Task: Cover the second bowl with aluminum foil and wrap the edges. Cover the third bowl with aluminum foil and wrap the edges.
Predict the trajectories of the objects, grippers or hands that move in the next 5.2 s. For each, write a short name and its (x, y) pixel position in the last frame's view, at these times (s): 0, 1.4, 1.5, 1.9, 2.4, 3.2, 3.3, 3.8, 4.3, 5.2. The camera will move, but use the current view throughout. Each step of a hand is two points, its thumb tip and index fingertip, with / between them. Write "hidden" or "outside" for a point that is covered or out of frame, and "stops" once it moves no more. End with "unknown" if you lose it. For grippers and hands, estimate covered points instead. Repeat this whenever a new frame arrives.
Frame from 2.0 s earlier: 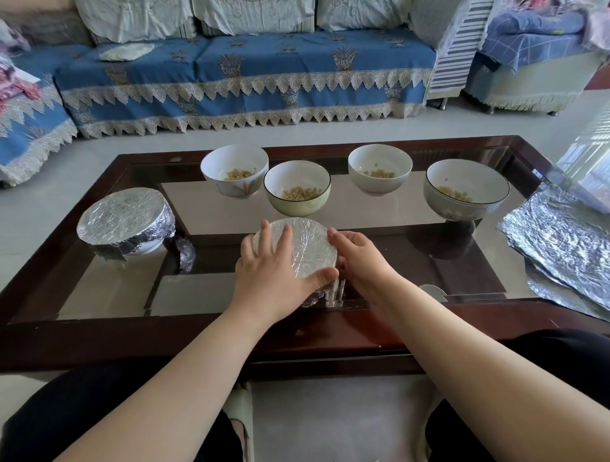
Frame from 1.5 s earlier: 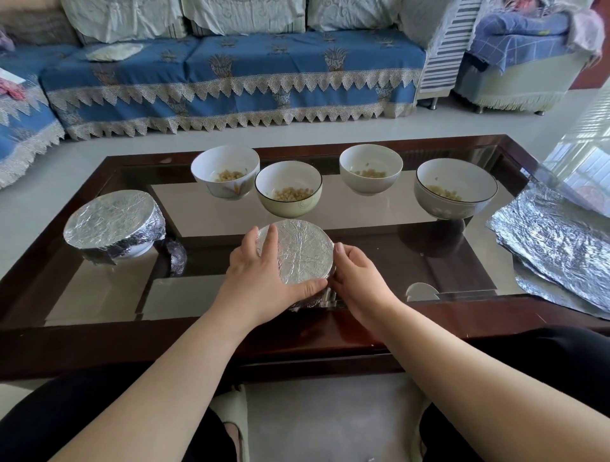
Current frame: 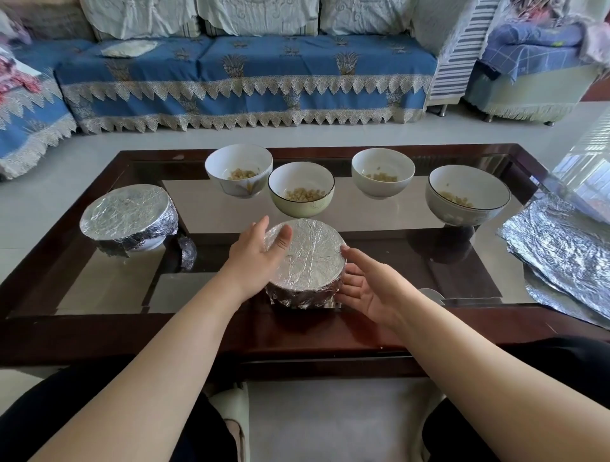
foil-covered bowl: (305, 261) (213, 219) (213, 219) (212, 215) stops
pale green bowl with dark rim: (301, 189) (298, 189) (299, 189) (310, 207) (338, 253) (353, 255) (353, 255) (353, 255) (353, 255) hidden
aluminum foil sheet: (564, 246) (564, 246) (564, 246) (564, 246) (564, 246) (564, 246) outside outside outside (390, 238)
left hand: (293, 217)/(267, 213) (206, 235)/(217, 244) (207, 234)/(218, 243) (209, 227)/(218, 237) (293, 243)/(291, 250) (326, 227)/(304, 197) (334, 229)/(315, 199) (347, 234)/(338, 205) (348, 222)/(346, 203) (313, 225)/(292, 211)
right hand: (337, 250)/(328, 267) (294, 195)/(300, 212) (296, 196)/(303, 207) (315, 219)/(318, 226) (353, 268)/(345, 273) (497, 233)/(529, 224) (496, 246)/(532, 238) (504, 245)/(506, 251) (557, 193)/(541, 184) (319, 299)/(314, 254)

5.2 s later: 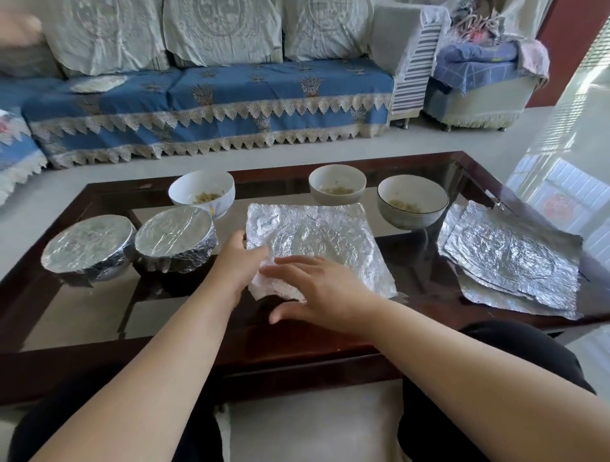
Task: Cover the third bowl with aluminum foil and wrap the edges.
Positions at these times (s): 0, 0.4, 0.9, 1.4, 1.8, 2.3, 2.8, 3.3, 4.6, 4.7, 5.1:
aluminum foil sheet: (317, 246) (296, 250) (295, 251) (301, 250) (300, 248) (293, 252) (289, 255) (289, 260) stops
left hand: (268, 241)/(250, 229) (257, 236)/(228, 222) (267, 244)/(229, 230) (273, 228)/(247, 192) (321, 278)/(299, 223) (320, 284)/(300, 226) (318, 285)/(297, 226) (322, 288)/(297, 224) (300, 307)/(280, 225) (300, 303)/(271, 226) (298, 308)/(253, 227)
right hand: (269, 308)/(266, 267) (336, 239)/(362, 224) (325, 248)/(342, 232) (328, 250)/(339, 236) (330, 230)/(361, 204) (308, 257)/(304, 228) (305, 266)/(307, 231) (303, 251)/(298, 219) (307, 309)/(306, 247) (306, 308)/(308, 250) (303, 309)/(313, 237)

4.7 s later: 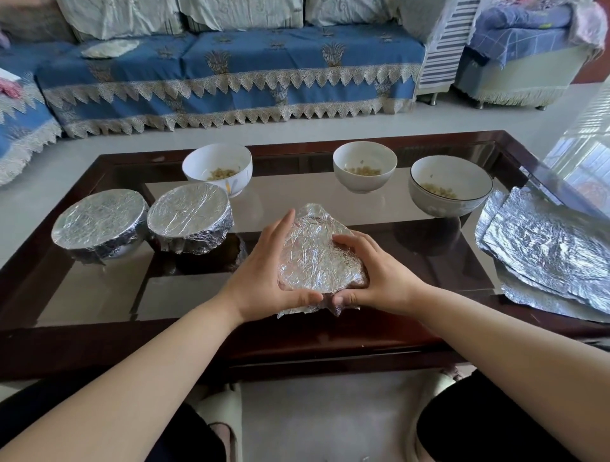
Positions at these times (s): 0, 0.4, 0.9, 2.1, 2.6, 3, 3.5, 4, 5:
left hand: (323, 295)/(294, 209) (323, 302)/(274, 210) (323, 298)/(278, 210) (320, 229)/(313, 212) (344, 282)/(321, 218) (346, 280)/(324, 218) (346, 280)/(326, 215) (347, 284)/(326, 217) (343, 282)/(340, 231)
right hand: (330, 302)/(332, 236) (327, 302)/(339, 223) (325, 294)/(342, 227) (325, 291)/(324, 211) (333, 257)/(338, 208) (335, 244)/(342, 231) (345, 250)/(333, 236) (349, 241)/(335, 241) (346, 233)/(337, 256)

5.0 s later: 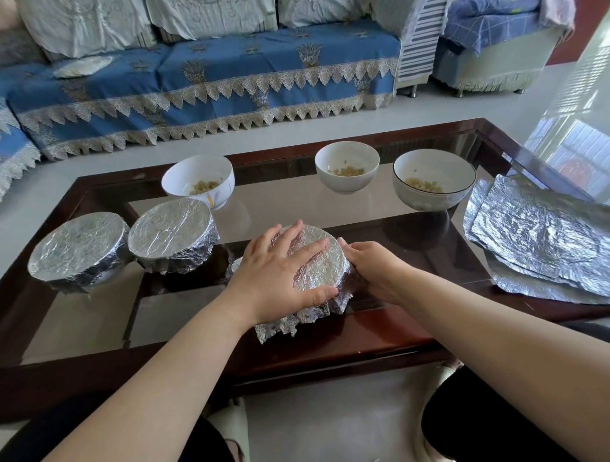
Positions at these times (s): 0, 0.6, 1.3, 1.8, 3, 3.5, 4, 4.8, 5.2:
left hand: (332, 289)/(326, 235) (331, 289)/(323, 235) (338, 281)/(318, 231) (339, 278)/(318, 231) (337, 280)/(315, 231) (336, 277)/(313, 230) (332, 262)/(300, 230) (334, 280)/(291, 228) (337, 279)/(290, 227)
right hand: (333, 237)/(327, 261) (328, 250)/(329, 246) (338, 236)/(336, 248) (344, 242)/(333, 252) (335, 257)/(327, 251) (352, 255)/(342, 249) (339, 255)/(334, 261) (344, 258)/(338, 263) (340, 256)/(333, 255)

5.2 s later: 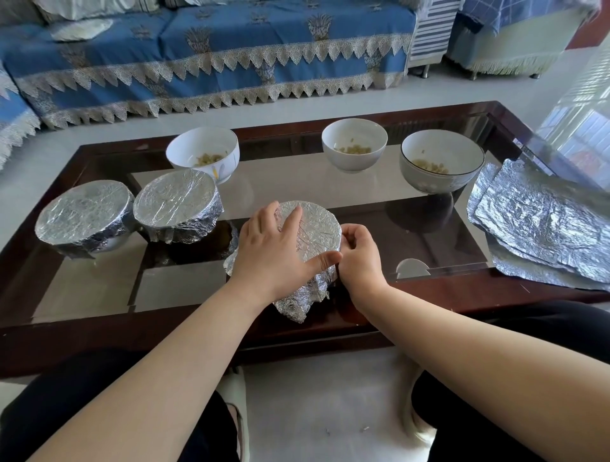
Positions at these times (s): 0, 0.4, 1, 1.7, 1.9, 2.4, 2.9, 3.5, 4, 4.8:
left hand: (340, 253)/(295, 203) (337, 253)/(297, 205) (339, 250)/(297, 204) (341, 245)/(295, 204) (332, 247)/(287, 197) (328, 272)/(304, 200) (333, 268)/(301, 202) stops
right hand: (342, 233)/(336, 232) (340, 240)/(333, 234) (342, 222)/(341, 247) (326, 221)/(335, 254) (326, 216)/(337, 240) (325, 209)/(334, 228) (331, 230)/(334, 231) (335, 233)/(321, 235) (342, 234)/(330, 235) (337, 236)/(334, 231)

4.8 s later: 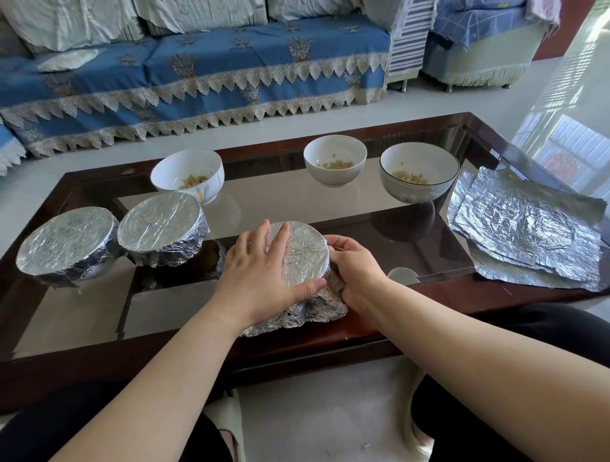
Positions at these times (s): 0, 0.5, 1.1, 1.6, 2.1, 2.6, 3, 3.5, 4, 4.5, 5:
right hand: (323, 250)/(319, 245) (332, 257)/(323, 250) (342, 244)/(318, 233) (319, 237)/(321, 237) (315, 229)/(316, 233) (318, 243)/(302, 241) (320, 245)/(306, 247) (319, 237)/(317, 250) (319, 239)/(314, 245) (321, 251)/(322, 246) (324, 241)/(324, 255)

